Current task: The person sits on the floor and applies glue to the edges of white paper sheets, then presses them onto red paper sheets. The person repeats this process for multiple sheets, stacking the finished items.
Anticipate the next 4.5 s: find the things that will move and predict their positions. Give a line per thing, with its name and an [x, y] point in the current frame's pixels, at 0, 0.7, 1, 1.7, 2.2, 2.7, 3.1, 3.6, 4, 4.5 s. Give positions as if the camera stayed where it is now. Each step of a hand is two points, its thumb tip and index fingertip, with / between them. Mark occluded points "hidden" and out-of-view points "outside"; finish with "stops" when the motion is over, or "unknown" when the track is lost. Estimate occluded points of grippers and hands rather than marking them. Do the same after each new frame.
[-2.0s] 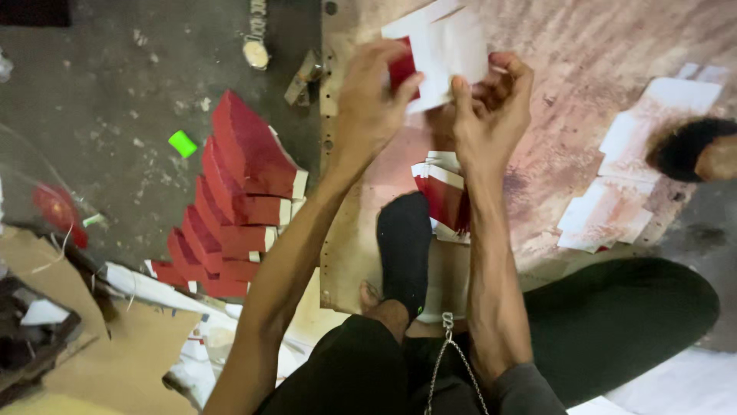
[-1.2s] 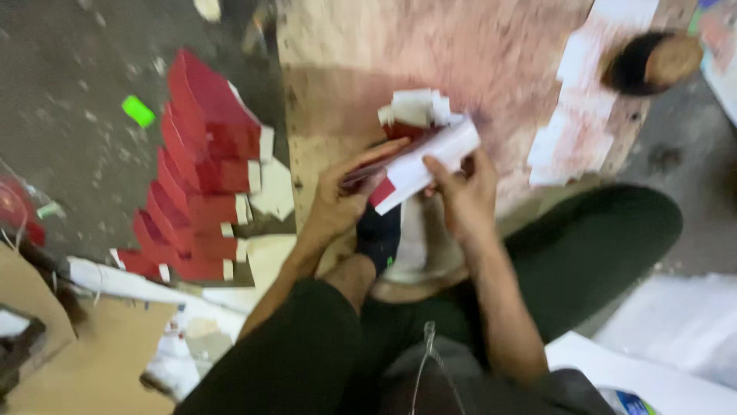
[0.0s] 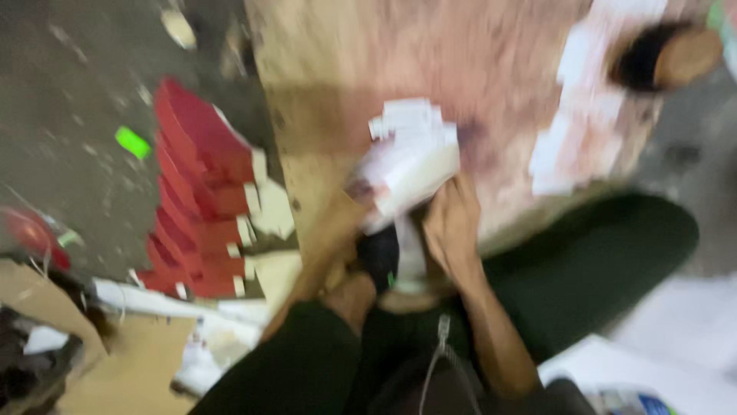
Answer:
stack of red and white paper box blanks: [405, 175] [398, 159] [406, 156] [401, 173] [385, 127] [383, 153] [396, 139] [383, 146] [401, 145] [394, 145]
left hand: [374, 188]/[370, 167] [368, 188]/[347, 163] [368, 169]/[365, 152] [378, 198]/[371, 172] [379, 178]/[359, 155] [370, 173]/[365, 161] [374, 179]/[362, 166] [371, 169]/[364, 164] [376, 184]/[367, 166] [378, 176]/[351, 145]
right hand: [435, 190]/[434, 173] [425, 197]/[429, 181] [422, 176]/[428, 158] [417, 193]/[422, 173] [410, 178]/[417, 155] [408, 185]/[422, 165] [411, 184]/[421, 162] [407, 192]/[419, 166] [412, 173]/[420, 154] [415, 191]/[422, 167]

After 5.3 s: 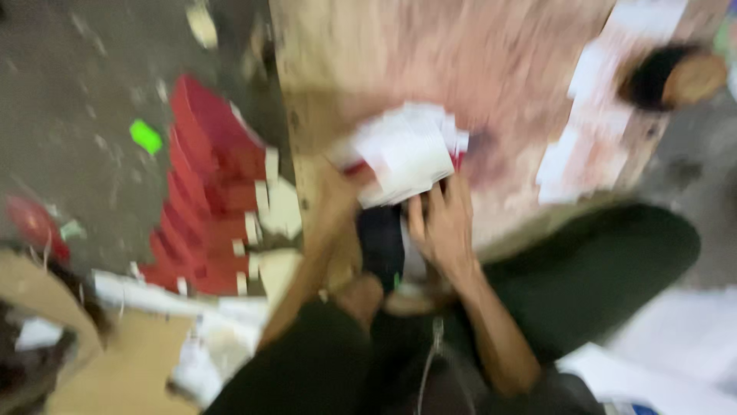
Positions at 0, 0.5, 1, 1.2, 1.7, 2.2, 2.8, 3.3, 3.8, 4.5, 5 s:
stack of red and white paper box blanks: [405, 157] [411, 165] [411, 149] [402, 156] [407, 160] [401, 162] [415, 170] [410, 166] [398, 144] [414, 162] [409, 150]
left hand: [383, 159]/[368, 139] [379, 178]/[368, 166] [386, 157]/[357, 138] [376, 167]/[362, 154] [382, 153]/[366, 131] [383, 156]/[358, 138] [394, 171]/[376, 157] [386, 159]/[372, 147] [378, 162]/[367, 154] [399, 164]/[389, 135] [416, 192]/[409, 143]
right hand: [417, 200]/[428, 175] [417, 200]/[429, 175] [416, 189]/[428, 161] [418, 199]/[429, 171] [418, 201]/[427, 174] [417, 198]/[426, 176] [419, 193]/[429, 167] [424, 192]/[429, 169] [428, 193]/[428, 177] [431, 185]/[426, 159] [412, 120]/[445, 70]

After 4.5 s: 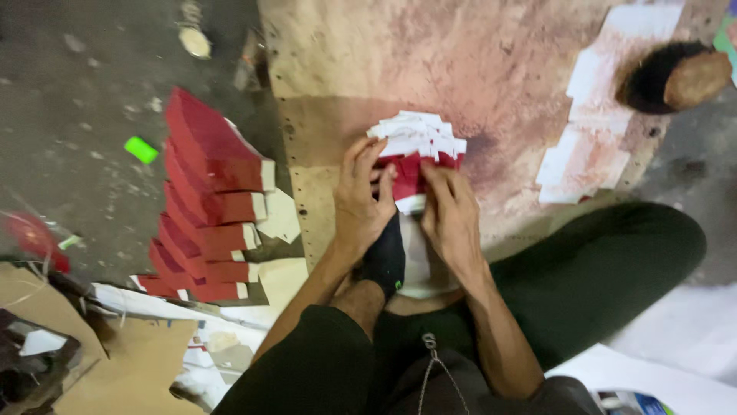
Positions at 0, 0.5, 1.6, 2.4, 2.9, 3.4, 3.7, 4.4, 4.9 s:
stack of red and white paper box blanks: [415, 161] [409, 149] [409, 142] [447, 160] [459, 160] [431, 180] [431, 176] [451, 175] [447, 171]
left hand: [400, 163]/[389, 134] [417, 191]/[409, 141] [386, 123]/[375, 75] [356, 134]/[352, 111] [383, 205]/[382, 192] [422, 185]/[428, 181] [427, 185]/[433, 167] [457, 213]/[451, 141] [429, 184]/[438, 150]
right hand: [432, 185]/[427, 158] [413, 119]/[447, 67] [420, 179]/[450, 121] [443, 191]/[475, 140] [453, 187]/[503, 135] [452, 186]/[459, 158] [478, 151]/[476, 131] [530, 226]/[510, 130] [414, 253]/[453, 181]

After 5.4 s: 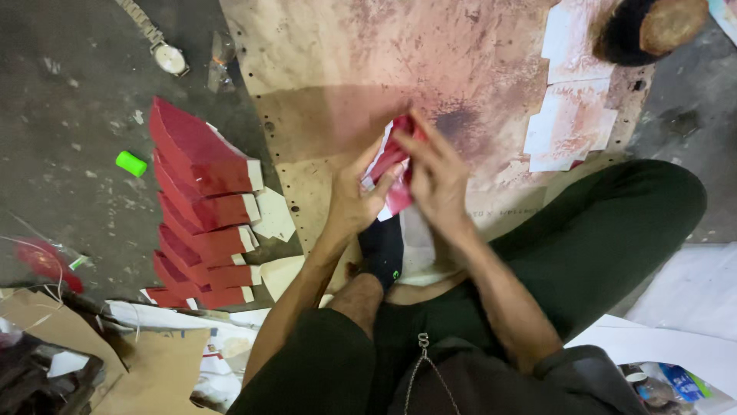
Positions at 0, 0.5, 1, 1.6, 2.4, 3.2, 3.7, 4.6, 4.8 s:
stack of red and white paper box blanks: [391, 165] [392, 142] [377, 134] [362, 143] [370, 141] [371, 156] [383, 156] [383, 166] [385, 155]
left hand: [394, 170]/[385, 135] [386, 174]/[378, 127] [369, 165]/[356, 120] [389, 187]/[333, 113] [361, 150]/[352, 126] [364, 154]/[364, 146] [376, 171]/[371, 152] [378, 162]/[382, 137] [378, 160]/[383, 136]
right hand: [425, 129]/[423, 99] [482, 228]/[517, 187] [422, 239]/[469, 172] [425, 173]/[423, 92] [382, 168]/[399, 100] [385, 176]/[378, 144] [394, 177]/[391, 146] [393, 161]/[397, 125] [394, 155]/[398, 123]

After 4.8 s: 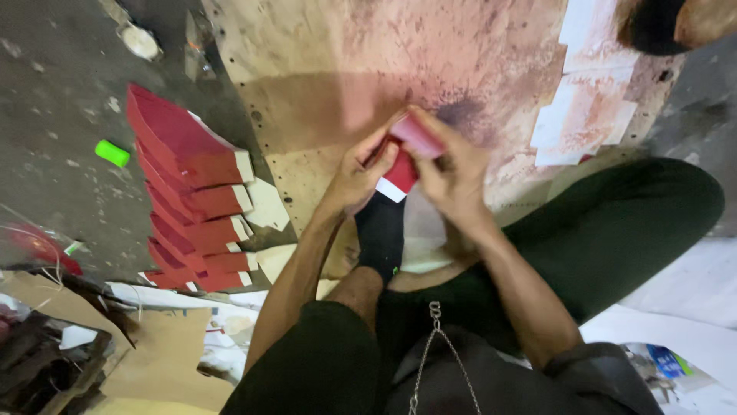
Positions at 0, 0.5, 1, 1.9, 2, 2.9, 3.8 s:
stack of red and white paper box blanks: [405, 156] [403, 157] [409, 113] [451, 82] [475, 85] [486, 74] [515, 71]
round black brush with wooden top: [685, 21] [685, 21] [685, 21] [685, 21] [685, 21] [685, 21] outside
left hand: [397, 159]/[403, 133] [402, 160]/[409, 140] [387, 142]/[388, 106] [414, 100]/[425, 63] [448, 90]/[458, 63] [450, 104]/[489, 60] [462, 111]/[486, 68]
right hand: [415, 157]/[422, 123] [425, 157]/[425, 115] [449, 124]/[473, 78] [451, 120]/[496, 74] [433, 131]/[468, 86] [461, 104]/[551, 44] outside

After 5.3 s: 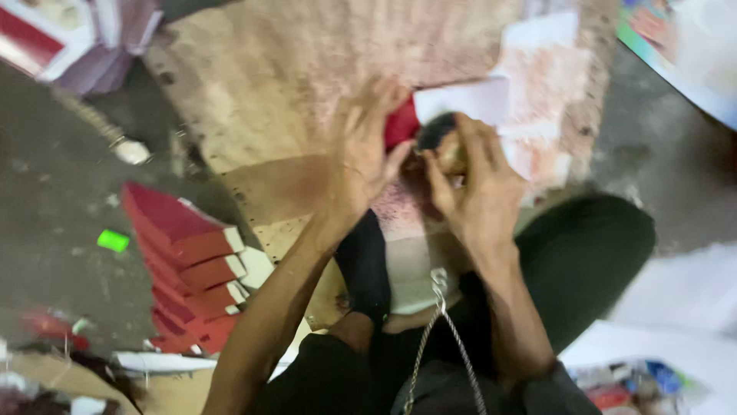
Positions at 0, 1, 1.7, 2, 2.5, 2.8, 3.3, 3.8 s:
stack of red and white paper box blanks: [440, 108] [445, 112] [420, 116] [419, 112] [433, 107] [438, 104] [422, 116] [433, 113]
round black brush with wooden top: [446, 145] hidden [438, 114] [440, 93] [523, 100] [462, 118] [502, 74] [498, 119]
right hand: [429, 142]/[465, 103] [733, 68]/outside [432, 125]/[466, 79] [438, 115]/[472, 74] [521, 130]/[538, 93] [455, 124]/[489, 90] [452, 79]/[491, 34] [483, 118]/[530, 92]

